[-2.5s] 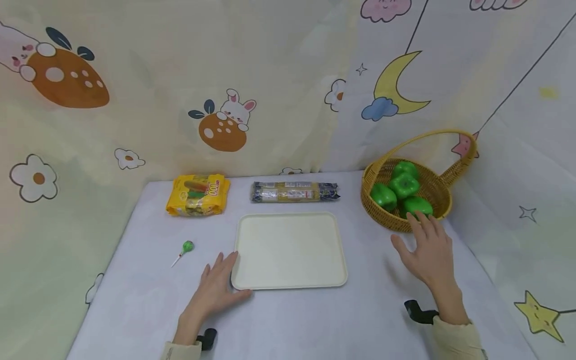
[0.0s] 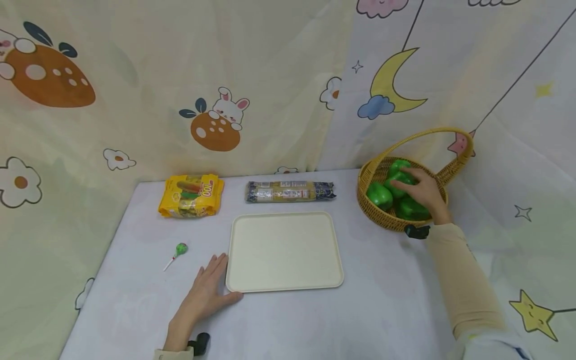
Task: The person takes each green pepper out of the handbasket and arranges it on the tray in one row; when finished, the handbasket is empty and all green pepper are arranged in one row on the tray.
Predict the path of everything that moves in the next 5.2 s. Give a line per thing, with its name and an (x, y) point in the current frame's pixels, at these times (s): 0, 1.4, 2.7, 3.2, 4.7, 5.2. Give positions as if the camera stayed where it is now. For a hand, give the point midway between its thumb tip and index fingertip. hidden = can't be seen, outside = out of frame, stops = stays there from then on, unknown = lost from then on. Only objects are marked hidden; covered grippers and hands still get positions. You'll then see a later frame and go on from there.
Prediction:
green bell pepper: (400, 184) (410, 177) (361, 193) (321, 201) (258, 233) (249, 238)
right hand: (401, 174) (414, 166) (365, 185) (320, 195) (251, 228) (240, 232)

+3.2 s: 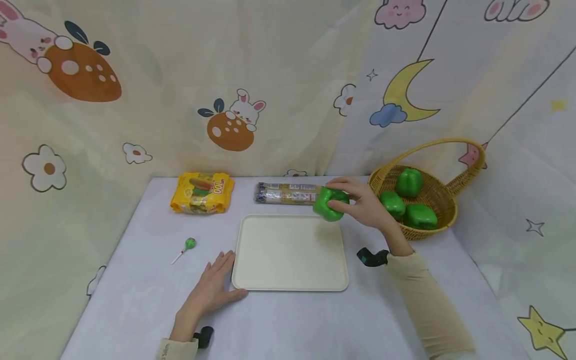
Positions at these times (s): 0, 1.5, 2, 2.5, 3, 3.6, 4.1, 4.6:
green bell pepper: (330, 203) (267, 231) (257, 236) (249, 237) (245, 240) stops
right hand: (330, 197) (260, 227) (249, 229) (238, 231) (235, 232) stops

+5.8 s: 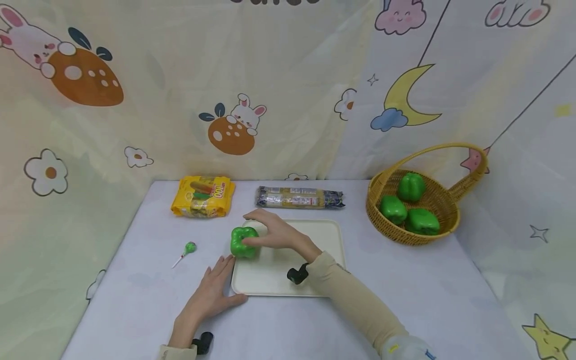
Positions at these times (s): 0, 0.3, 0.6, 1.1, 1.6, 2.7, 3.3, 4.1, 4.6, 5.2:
right hand: (244, 231) (255, 226) (269, 221) (305, 212) (356, 204) (434, 176) (432, 164) (421, 165) (415, 172) (413, 183)

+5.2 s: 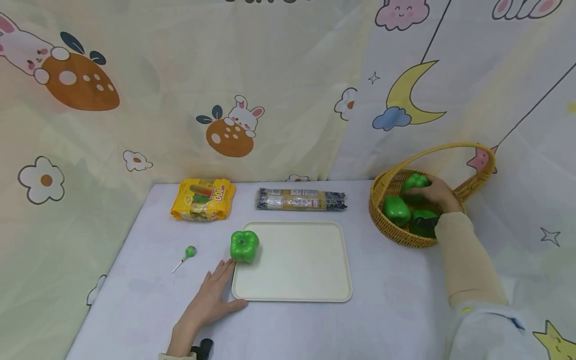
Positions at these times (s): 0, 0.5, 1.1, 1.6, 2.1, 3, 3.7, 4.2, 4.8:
green bell pepper: (416, 188) (422, 183) (431, 180) (424, 192) (395, 203) (327, 214) (301, 228) (288, 236) (280, 242)
right hand: (417, 184) (425, 177) (440, 176) (429, 189) (403, 202) (333, 213) (296, 227) (282, 236) (271, 242)

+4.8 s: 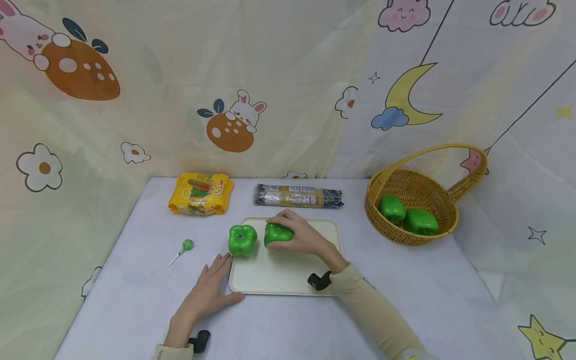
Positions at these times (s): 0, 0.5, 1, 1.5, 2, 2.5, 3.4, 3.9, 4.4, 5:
green bell pepper: (279, 236) (273, 240) stops
right hand: (269, 236) (265, 241) (262, 243) (262, 242) (261, 242) (260, 242) (281, 234) (327, 224) (371, 208) (401, 193)

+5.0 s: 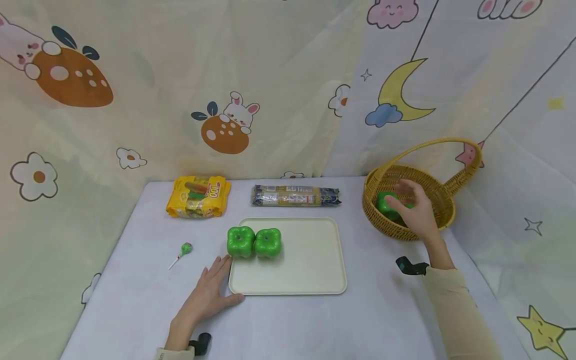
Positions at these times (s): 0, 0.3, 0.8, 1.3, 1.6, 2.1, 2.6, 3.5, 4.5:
green bell pepper: (389, 205) (389, 205) (389, 205) (389, 205) (389, 205) (389, 205) (388, 204) (396, 194) (388, 205)
right hand: (396, 189) (402, 187) (401, 183) (399, 183) (395, 185) (385, 194) (383, 198) (396, 183) (388, 196)

